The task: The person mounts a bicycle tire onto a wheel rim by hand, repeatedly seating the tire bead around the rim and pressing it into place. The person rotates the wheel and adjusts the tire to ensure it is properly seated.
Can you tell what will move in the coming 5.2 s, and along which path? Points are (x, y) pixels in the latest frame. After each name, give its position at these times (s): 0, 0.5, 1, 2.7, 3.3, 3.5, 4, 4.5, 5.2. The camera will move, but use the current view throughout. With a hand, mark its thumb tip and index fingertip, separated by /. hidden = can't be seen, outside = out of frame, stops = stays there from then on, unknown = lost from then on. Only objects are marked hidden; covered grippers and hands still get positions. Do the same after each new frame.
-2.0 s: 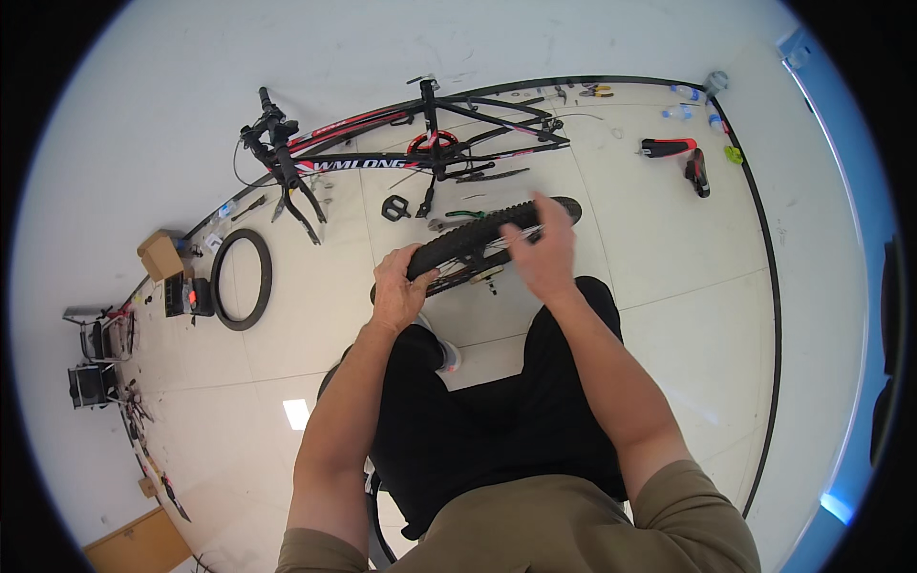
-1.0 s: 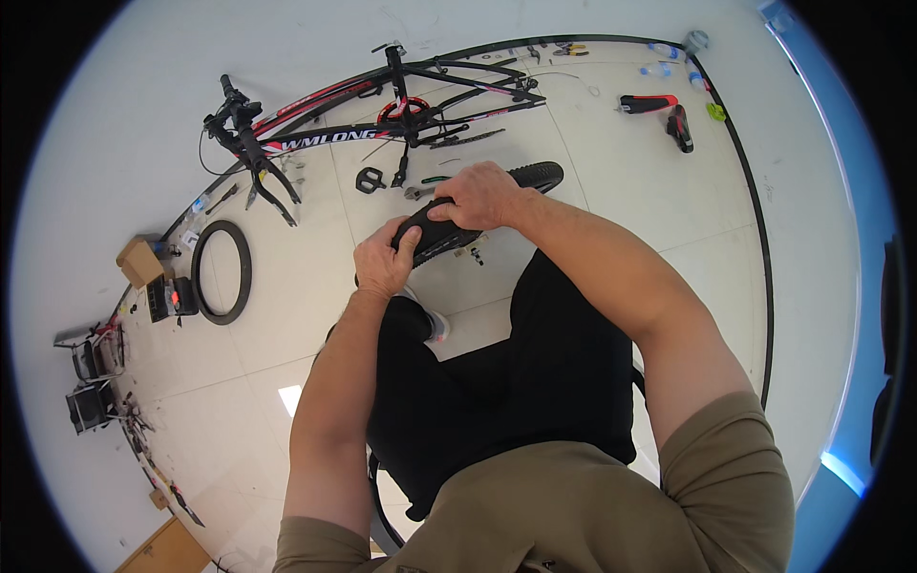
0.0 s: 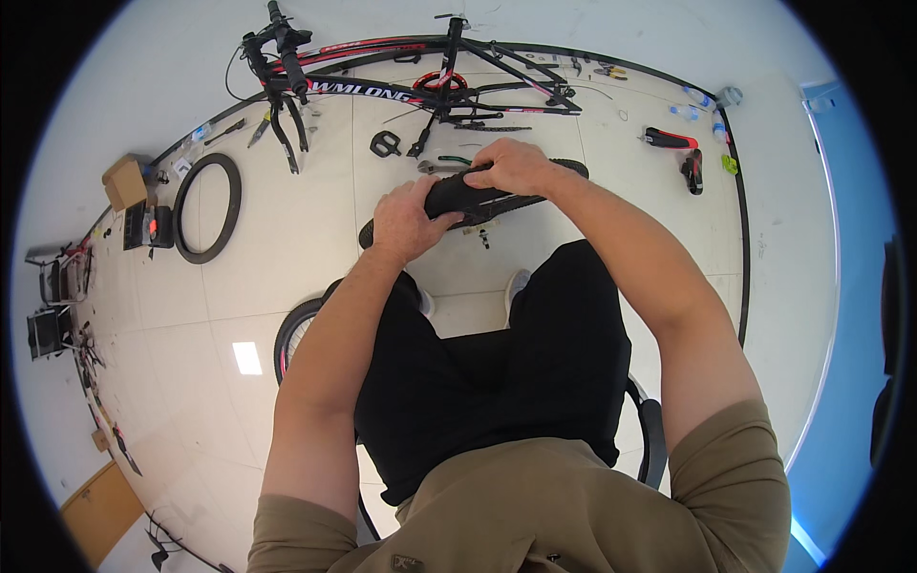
bicycle wheel with black knobby tire and sprocket: (470, 199) (472, 192) (463, 196) (424, 203) (409, 209) (408, 207) (413, 205) (432, 199) (490, 194)
left hand: (456, 216)/(438, 184) (462, 205)/(444, 178) (458, 207)/(439, 182) (396, 193)/(378, 192) (365, 204)/(352, 205) (366, 201)/(353, 202) (380, 198)/(364, 200) (439, 172)/(414, 171) (514, 193)/(483, 204)
right hand: (470, 181)/(477, 174) (480, 178)/(486, 169) (473, 186)/(477, 169) (450, 158)/(452, 154) (429, 177)/(452, 170) (431, 177)/(456, 170) (446, 175)/(468, 170) (506, 158)/(513, 141) (503, 201)/(482, 215)

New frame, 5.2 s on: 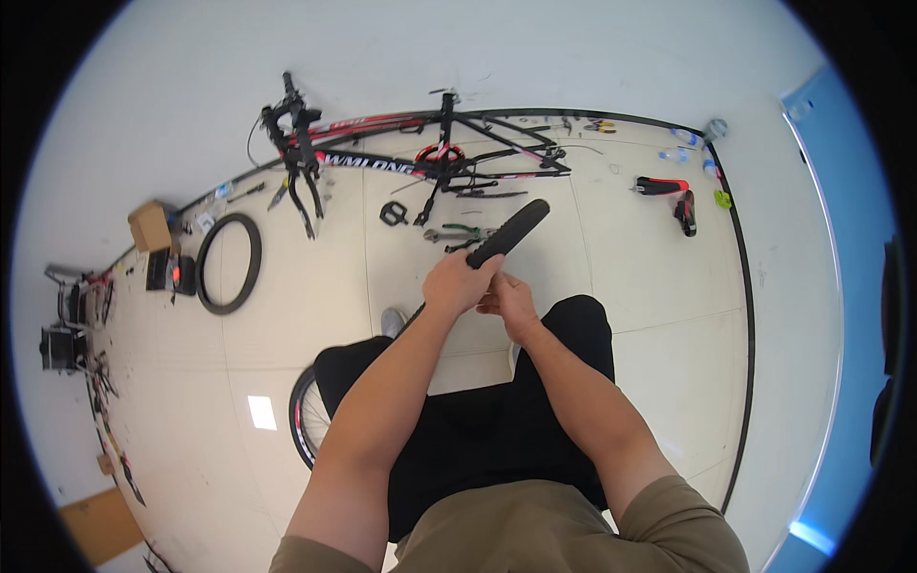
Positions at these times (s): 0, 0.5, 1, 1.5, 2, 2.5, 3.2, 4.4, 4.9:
bicycle wheel with black knobby tire and sprocket: (480, 261) (468, 262) (449, 271) (419, 279) (423, 285) (422, 291) (406, 302) stops
left hand: (499, 258)/(474, 270) (486, 266)/(474, 279) (468, 279)/(456, 285) (437, 292)/(431, 285) (416, 292)/(399, 288) (400, 303)/(384, 291) (390, 304)/(370, 294) (385, 306)/(360, 297) (383, 307)/(359, 298)
right hand: (492, 266)/(476, 280) (475, 274)/(463, 288) (472, 300)/(470, 304) (479, 326)/(478, 324) (468, 332)/(467, 324) (528, 339)/(516, 329) (544, 330)/(533, 323) (550, 306)/(539, 299) (544, 308)/(533, 300)

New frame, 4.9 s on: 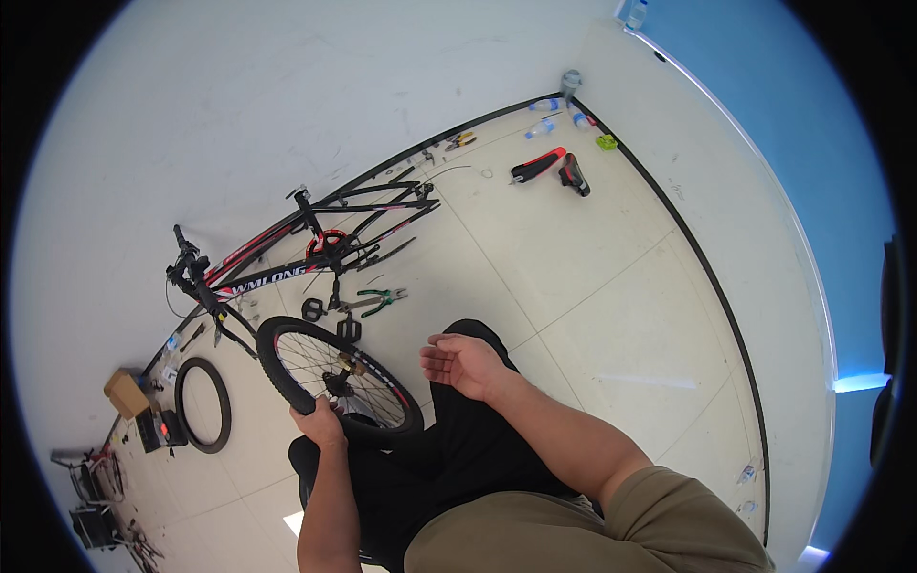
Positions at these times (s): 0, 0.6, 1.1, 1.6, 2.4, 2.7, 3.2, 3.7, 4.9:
bicycle wheel with black knobby tire and sprocket: (338, 382) (338, 381) (341, 382) (342, 381) (344, 381) (347, 377) (320, 371) (316, 362) (330, 357)
left hand: (321, 396)/(302, 396) (320, 395)/(302, 395) (321, 396)/(305, 395) (322, 395)/(305, 394) (325, 392)/(307, 391) (333, 390)/(317, 392) (352, 371)/(327, 374) (363, 356)/(339, 354) (361, 339)/(343, 341)
right hand: (441, 343)/(431, 340) (439, 344)/(429, 341) (435, 342)/(426, 342) (435, 342)/(426, 341) (444, 332)/(430, 339) (444, 326)/(439, 335) (471, 302)/(458, 307) (314, 352)/(324, 310) (324, 327)/(322, 301)

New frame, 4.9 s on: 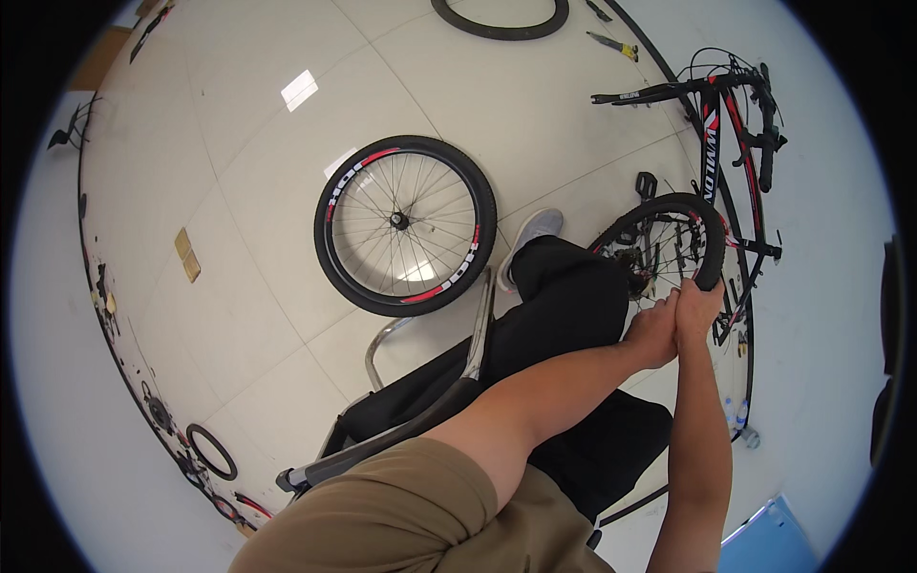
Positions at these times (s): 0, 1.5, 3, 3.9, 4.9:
bicycle wheel with black knobby tire and sprocket: (652, 265) (650, 276) (658, 282) (653, 286) (648, 288)
left hand: (681, 334)/(674, 299) (659, 335)/(661, 299) (650, 320)/(648, 301) (644, 300)/(652, 296) (663, 313)/(659, 304)
right hand: (690, 279)/(708, 275) (671, 278)/(678, 276) (671, 279)/(677, 287) (664, 268)/(667, 274) (632, 334)/(637, 326)

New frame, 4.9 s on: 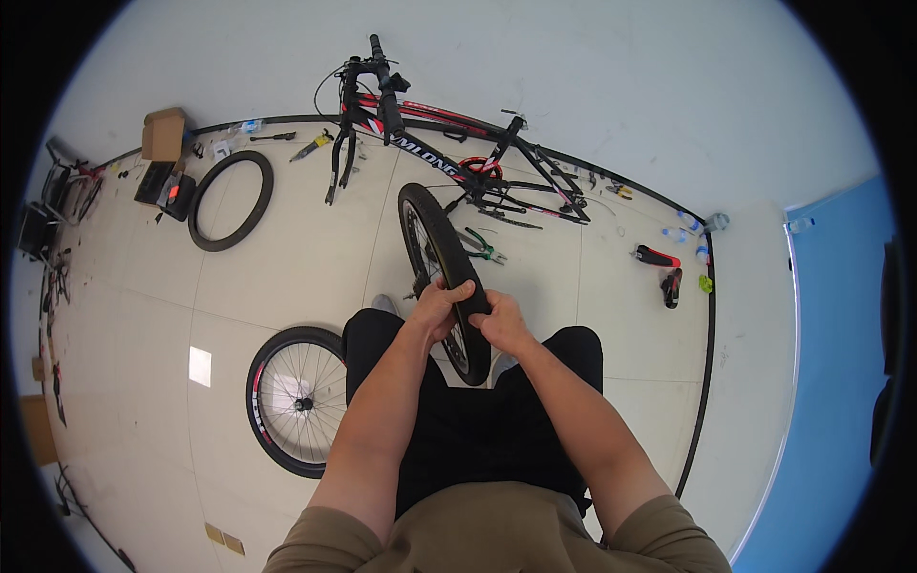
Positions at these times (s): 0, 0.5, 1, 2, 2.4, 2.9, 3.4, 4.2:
bicycle wheel with black knobby tire and sprocket: (444, 281) (445, 277) (438, 277) (450, 285) (500, 268) (507, 268) (490, 278) (480, 278)
left hand: (471, 280)/(468, 277) (461, 272)/(461, 271) (455, 295)/(442, 289) (453, 302)/(446, 291) (490, 304)/(484, 289) (469, 263)/(479, 240) (440, 284)/(441, 251) (462, 266)/(446, 258)
right hand: (473, 317)/(474, 307) (463, 316)/(468, 297) (438, 337)/(456, 307) (427, 345)/(437, 325) (438, 320)/(459, 300) (540, 287)/(562, 263) (494, 287)/(507, 258) (480, 262)/(496, 264)

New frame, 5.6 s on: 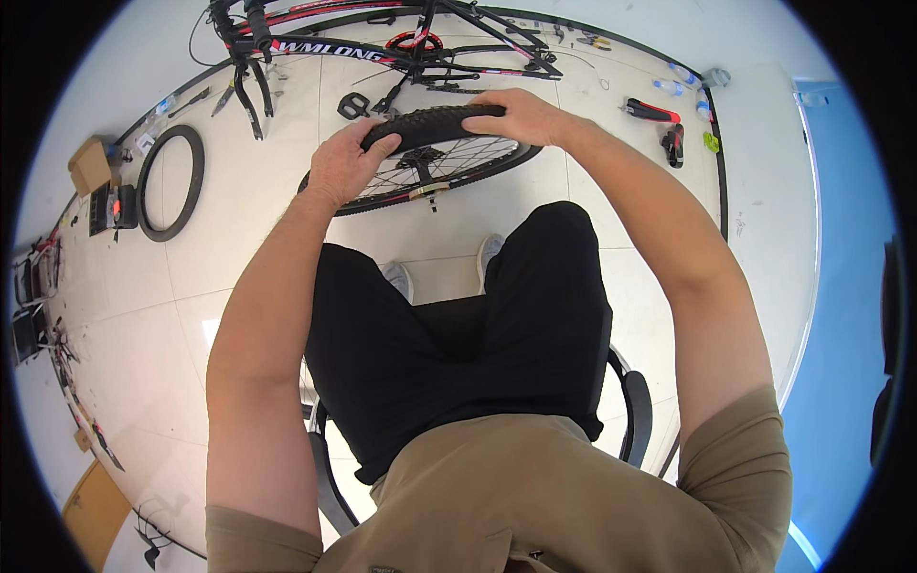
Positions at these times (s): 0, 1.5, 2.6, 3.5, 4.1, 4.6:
bicycle wheel with black knobby tire and sprocket: (423, 158) (416, 165) (454, 160) (443, 167) (458, 155) (446, 147)
left hand: (398, 140)/(384, 131) (391, 146)/(367, 159) (469, 139)/(433, 153) (460, 144)/(429, 161) (443, 169)/(416, 182) (428, 170)/(400, 179)
right hand: (462, 121)/(467, 112) (412, 138)/(431, 132) (483, 131)/(485, 102) (473, 127)/(502, 85) (460, 128)/(462, 129) (439, 130)/(441, 128)

